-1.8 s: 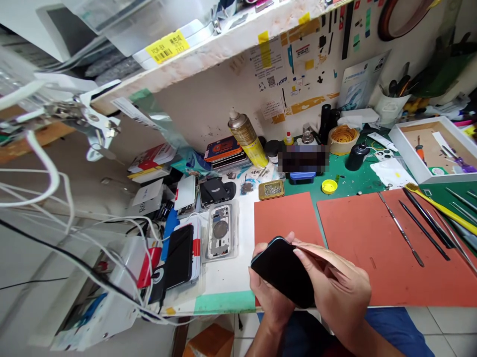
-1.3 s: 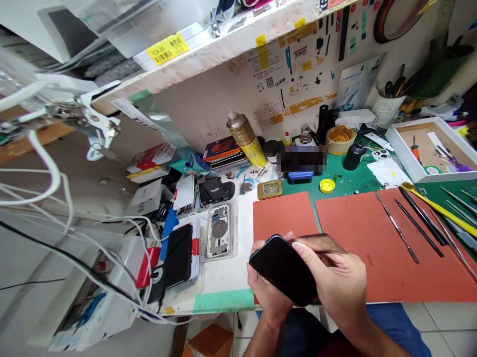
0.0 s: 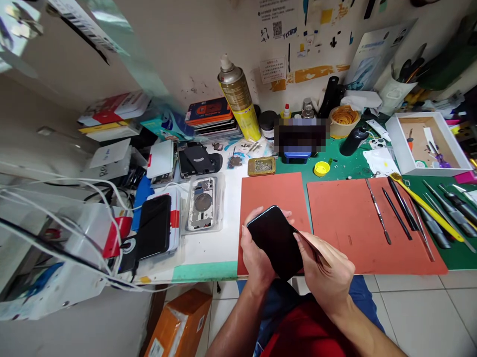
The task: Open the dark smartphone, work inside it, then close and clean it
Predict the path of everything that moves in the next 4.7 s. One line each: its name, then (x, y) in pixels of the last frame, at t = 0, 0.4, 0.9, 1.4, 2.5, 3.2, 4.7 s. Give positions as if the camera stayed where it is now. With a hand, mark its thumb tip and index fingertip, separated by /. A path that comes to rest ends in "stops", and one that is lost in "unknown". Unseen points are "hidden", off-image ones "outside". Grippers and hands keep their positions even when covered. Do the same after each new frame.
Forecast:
dark smartphone: (277, 242) (274, 240) (274, 238) (274, 235) (272, 237) (269, 245) (263, 237)
thin metal pry card: (313, 249) (316, 256) (324, 260) (322, 250) (326, 242) (336, 266) (328, 268)
left hand: (244, 222)/(260, 210) (246, 218)/(256, 204) (241, 219)/(258, 205) (243, 216)/(257, 202) (240, 215)/(256, 202) (235, 218)/(249, 210) (225, 226)/(238, 209)
right hand: (303, 241)/(293, 237) (308, 251)/(300, 247) (311, 252)/(304, 251) (310, 248)/(305, 251) (307, 245)/(304, 245) (310, 264)/(304, 265) (307, 259)/(303, 255)

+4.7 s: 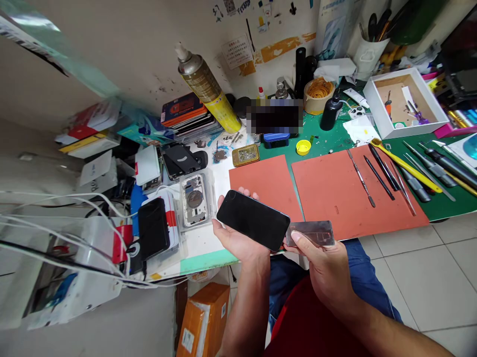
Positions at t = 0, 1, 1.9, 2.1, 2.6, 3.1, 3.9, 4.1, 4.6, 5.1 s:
dark smartphone: (253, 220) (247, 218) (282, 233) (275, 228) (270, 224) (270, 223) (279, 223) (268, 220) (265, 216) (265, 215)
thin metal pry card: (310, 235) (314, 233) (328, 184) (322, 198) (318, 186) (318, 186) (318, 186) (319, 194) (322, 195) (314, 211)
left hand: (214, 216)/(224, 198) (204, 223)/(212, 200) (284, 243)/(276, 196) (285, 244)/(262, 193) (281, 233)/(258, 194) (283, 235)/(264, 193) (285, 236)/(275, 197) (269, 215)/(255, 187) (255, 202)/(249, 183) (257, 198)/(250, 181)
right hand: (292, 232)/(290, 230) (298, 230)/(292, 229) (310, 194)/(306, 187) (312, 205)/(320, 204) (274, 215)/(264, 213) (273, 211)/(261, 214) (287, 206)/(279, 217) (318, 194)/(321, 182) (320, 201)/(328, 185) (301, 213)/(307, 223)

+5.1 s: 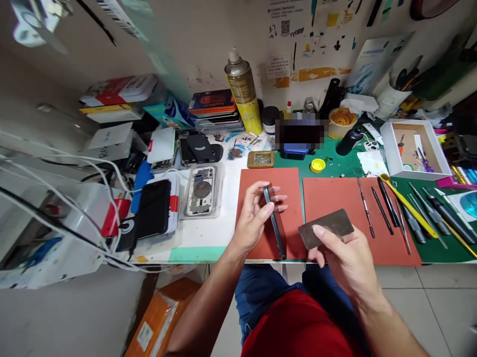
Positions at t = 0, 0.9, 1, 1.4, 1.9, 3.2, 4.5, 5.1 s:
thin metal pry card: (326, 229) (308, 226) (308, 226) (308, 224) (310, 234) (313, 257) (311, 273) (308, 265)
left hand: (272, 204)/(267, 186) (275, 206)/(270, 186) (275, 206)/(271, 186) (276, 208)/(272, 186) (275, 210)/(271, 188) (273, 209)/(267, 188) (279, 219)/(269, 195) (280, 218)/(270, 195)
right hand: (313, 228)/(314, 239) (290, 229)/(288, 232) (290, 229)/(287, 232) (289, 229)/(287, 234) (291, 237)/(290, 244) (300, 254)/(291, 256) (301, 264)/(291, 257) (298, 257)/(290, 249)

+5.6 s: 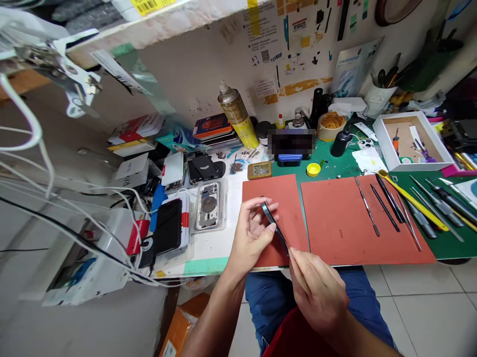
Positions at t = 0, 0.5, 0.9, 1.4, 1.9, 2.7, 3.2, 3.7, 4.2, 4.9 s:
dark smartphone: (276, 228) (276, 226) (272, 220) (269, 223) (273, 226) (278, 236) (290, 253) (290, 257) (287, 255) (285, 256)
thin metal pry card: (298, 268) (296, 260) (291, 256) (287, 264) (295, 270) (335, 223) stops
left hand: (274, 224)/(264, 203) (275, 225)/(266, 204) (276, 225)/(269, 209) (274, 227)/(267, 213) (277, 225)/(269, 212) (281, 243)/(274, 207) (288, 270)/(291, 226) (288, 272)/(290, 231) (286, 271)/(285, 230) (285, 270)/(282, 229)
right hand: (294, 257)/(284, 253) (290, 249)/(282, 244) (286, 244)/(281, 241) (283, 251)/(274, 246) (289, 256)/(284, 252) (335, 226)/(337, 224) (302, 270)/(303, 271) (299, 253)/(299, 252) (292, 241)/(293, 242) (290, 232)/(291, 230)

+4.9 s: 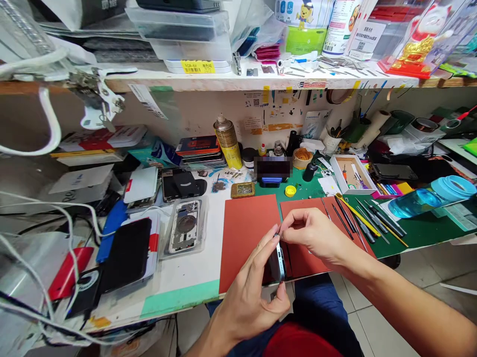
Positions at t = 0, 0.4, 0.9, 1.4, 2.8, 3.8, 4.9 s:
dark smartphone: (277, 261) (279, 261) (282, 273) (285, 292) (280, 297) (278, 284) (276, 264)
left hand: (274, 279)/(276, 236) (275, 280)/(275, 240) (274, 295)/(282, 260) (280, 321)/(291, 297) (289, 340)/(289, 308) (269, 304)/(273, 267) (281, 278)/(268, 248)
right hand: (282, 238)/(282, 237) (281, 237)/(288, 236) (282, 247)/(285, 246) (283, 266)/(291, 257) (270, 259)/(275, 251) (280, 316)/(270, 252) (361, 235)/(360, 237)

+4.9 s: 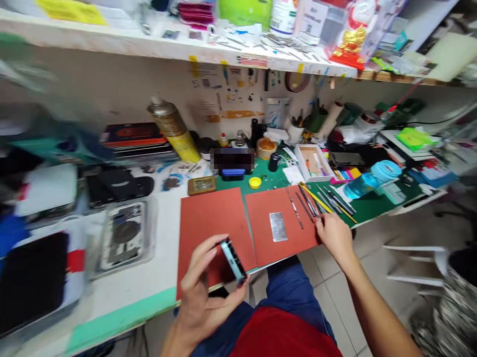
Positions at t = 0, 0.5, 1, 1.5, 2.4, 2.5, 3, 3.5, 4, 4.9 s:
dark smartphone: (230, 263) (230, 265) (236, 269) (236, 273) (240, 278) (240, 278) (241, 277) (240, 276) stops
long metal tweezers: (317, 213) (312, 231) (309, 295) (285, 310) (281, 271) (294, 277) (300, 284) (290, 321) (282, 321) (277, 321)
left hand: (239, 274)/(214, 249) (240, 276)/(213, 255) (241, 279)/(221, 262) (242, 281)/(223, 265) (241, 288)/(229, 281) (242, 287)/(228, 279) (242, 287)/(231, 277) (243, 286)/(230, 277) (241, 286)/(228, 276) (241, 283)/(225, 274)
right hand: (320, 219)/(320, 220) (308, 229)/(309, 230) (290, 289)/(285, 287) (277, 286)/(263, 295) (273, 264)/(262, 265) (278, 263)/(270, 270) (285, 266)/(276, 268) (281, 293)/(269, 304) (279, 305)/(265, 304) (284, 306)/(273, 317)

